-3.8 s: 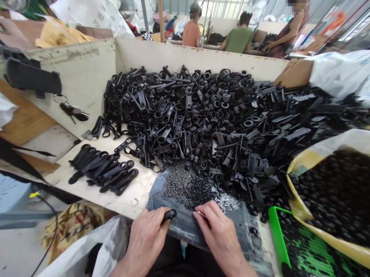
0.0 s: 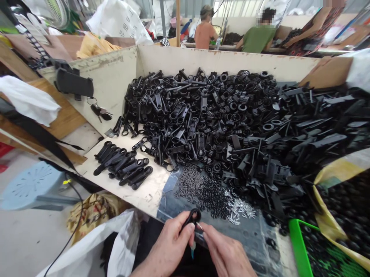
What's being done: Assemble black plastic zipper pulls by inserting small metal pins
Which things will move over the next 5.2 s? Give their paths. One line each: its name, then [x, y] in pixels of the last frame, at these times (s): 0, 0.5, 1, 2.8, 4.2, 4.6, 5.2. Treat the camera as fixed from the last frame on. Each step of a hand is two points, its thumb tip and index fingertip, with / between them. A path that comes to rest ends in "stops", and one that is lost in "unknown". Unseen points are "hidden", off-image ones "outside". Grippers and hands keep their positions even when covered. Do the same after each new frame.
black plastic pull with ring end: [191, 221] [191, 223] [190, 221] hidden [184, 211] [191, 208] [190, 206]
thin metal pick tool: [200, 228] [199, 231] [196, 231] [296, 210] hidden hidden [213, 210]
flat black plastic lever piece: hidden hidden hidden [272, 198] [197, 221] [200, 218] [190, 215]
left hand: [194, 222]/[195, 236] [194, 223]/[197, 233] [192, 222]/[196, 223] unknown
right hand: [207, 237]/[194, 230] [204, 236]/[196, 243] [210, 242]/[198, 239] [278, 206]/[267, 206] [207, 227]/[204, 233] unknown

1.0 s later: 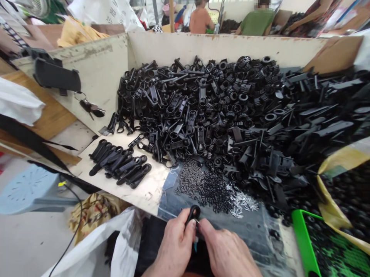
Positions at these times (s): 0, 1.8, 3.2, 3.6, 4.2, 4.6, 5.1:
black plastic pull with ring end: [192, 217] hidden [186, 209] [193, 206] [192, 204] [112, 158] hidden
thin metal pick tool: [198, 226] [302, 202] hidden hidden [215, 206] [218, 162] [213, 197]
flat black plastic lever piece: hidden [277, 191] [199, 218] [203, 216] [193, 212] hidden hidden
right hand: [213, 237]/[201, 234] [285, 199]/[271, 199] [211, 224]/[207, 229] unknown

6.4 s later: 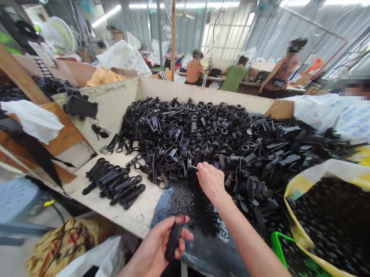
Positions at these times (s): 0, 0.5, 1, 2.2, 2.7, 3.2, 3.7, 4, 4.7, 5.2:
black plastic pull with ring end: [174, 239] [172, 238] [185, 242] [169, 237] [183, 250] [196, 267] [189, 267] [189, 269] [185, 276] [178, 252]
thin metal pick tool: [194, 168] [205, 171] hidden outside outside outside outside outside [192, 259] [204, 243]
left hand: [178, 215]/[188, 218] [175, 217]/[184, 220] [189, 221]/[195, 229] [180, 220]/[179, 219] [193, 252]/[192, 242] [204, 275]/[208, 262] outside/[202, 259] outside/[199, 266] outside/[197, 271] [186, 267]/[183, 252]
right hand: [200, 171]/[199, 171] [205, 176]/[202, 171] [201, 232]/[195, 228] outside unknown

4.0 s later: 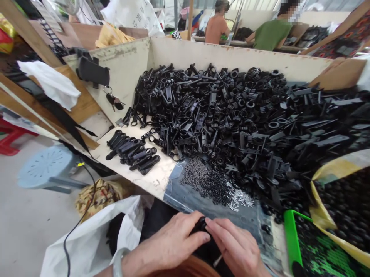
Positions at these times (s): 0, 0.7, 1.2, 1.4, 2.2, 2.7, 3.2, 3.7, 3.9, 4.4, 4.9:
black plastic pull with ring end: [199, 225] [196, 229] [190, 211] [189, 213] [184, 194] [181, 189] [185, 193] [185, 194] [189, 194] [195, 209] [195, 202]
thin metal pick tool: [219, 260] [203, 218] [215, 208] [212, 208] [220, 204] [201, 196] [218, 193] [218, 203] [224, 208] [230, 209] [216, 210]
left hand: [206, 235]/[208, 225] [194, 234]/[206, 228] [197, 223]/[194, 213] [198, 221]/[186, 203] [184, 196]/[186, 199] [188, 188]/[187, 195] [201, 192]/[195, 200] [201, 196]/[194, 203] [204, 197]/[193, 205] [206, 207]/[202, 205] [203, 214]/[200, 207]
right hand: [217, 232]/[205, 225] [201, 226]/[199, 215] [200, 205]/[192, 198] [199, 205]/[191, 199] [211, 198]/[208, 202] [204, 192]/[198, 196] [202, 192]/[197, 198] [202, 198]/[197, 202] [205, 203]/[201, 204] [210, 204]/[208, 204] [203, 203]/[199, 205]

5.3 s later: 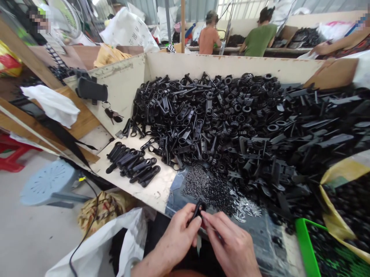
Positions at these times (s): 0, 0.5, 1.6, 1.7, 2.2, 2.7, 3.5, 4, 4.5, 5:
black plastic pull with ring end: [197, 212] [192, 210] [192, 212] [192, 212] [181, 204] [184, 210] [191, 207] [191, 205] [202, 200] [205, 199]
thin metal pick tool: [212, 227] [201, 230] [198, 217] [197, 216] [206, 221] [229, 177] [227, 169] [238, 171] hidden hidden
flat black plastic lever piece: hidden hidden hidden hidden hidden hidden hidden [243, 176] [206, 202] [210, 205]
left hand: [203, 217]/[204, 219] [203, 208]/[202, 215] [203, 209]/[198, 216] [202, 209]/[198, 216] [194, 204]/[190, 202] [195, 200]/[192, 201] [195, 200]/[198, 196] [192, 202]/[196, 190] [205, 198]/[203, 188] [213, 200]/[211, 192]
right hand: [210, 223]/[200, 214] [210, 222]/[198, 211] [217, 233]/[200, 214] [214, 234]/[199, 214] [217, 231]/[206, 222] [229, 176]/[229, 176] [233, 174]/[232, 174] [233, 172]/[233, 175] [209, 206]/[207, 207] [210, 209]/[206, 211]

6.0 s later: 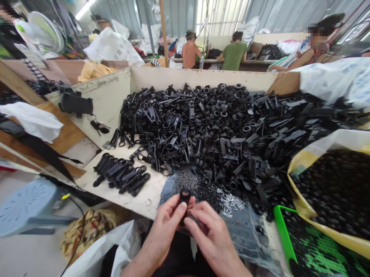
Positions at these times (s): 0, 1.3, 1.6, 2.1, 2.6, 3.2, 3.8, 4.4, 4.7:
black plastic pull with ring end: [183, 206] [188, 206] [195, 205] [183, 204] [111, 174] hidden hidden hidden hidden
black plastic pull with ring end: hidden hidden hidden hidden hidden [201, 155] [177, 242] [177, 229] [178, 227]
thin metal pick tool: hidden hidden [221, 197] [199, 196] [207, 172] [214, 149] [201, 207] [204, 197] [228, 176]
left hand: [189, 201]/[193, 197] [189, 211]/[179, 186] [185, 218]/[181, 200] [184, 212]/[186, 223] [117, 175]/[117, 168] [158, 174]/[162, 165] [189, 229]/[190, 225] [177, 216]/[190, 215] [181, 210]/[190, 209]
right hand: [190, 216]/[186, 217] [190, 204]/[189, 203] [197, 200]/[195, 200] [183, 204]/[179, 206] [179, 168]/[179, 169] [214, 153]/[211, 157] [198, 205]/[195, 205] [205, 196]/[202, 199] [218, 172]/[215, 174]

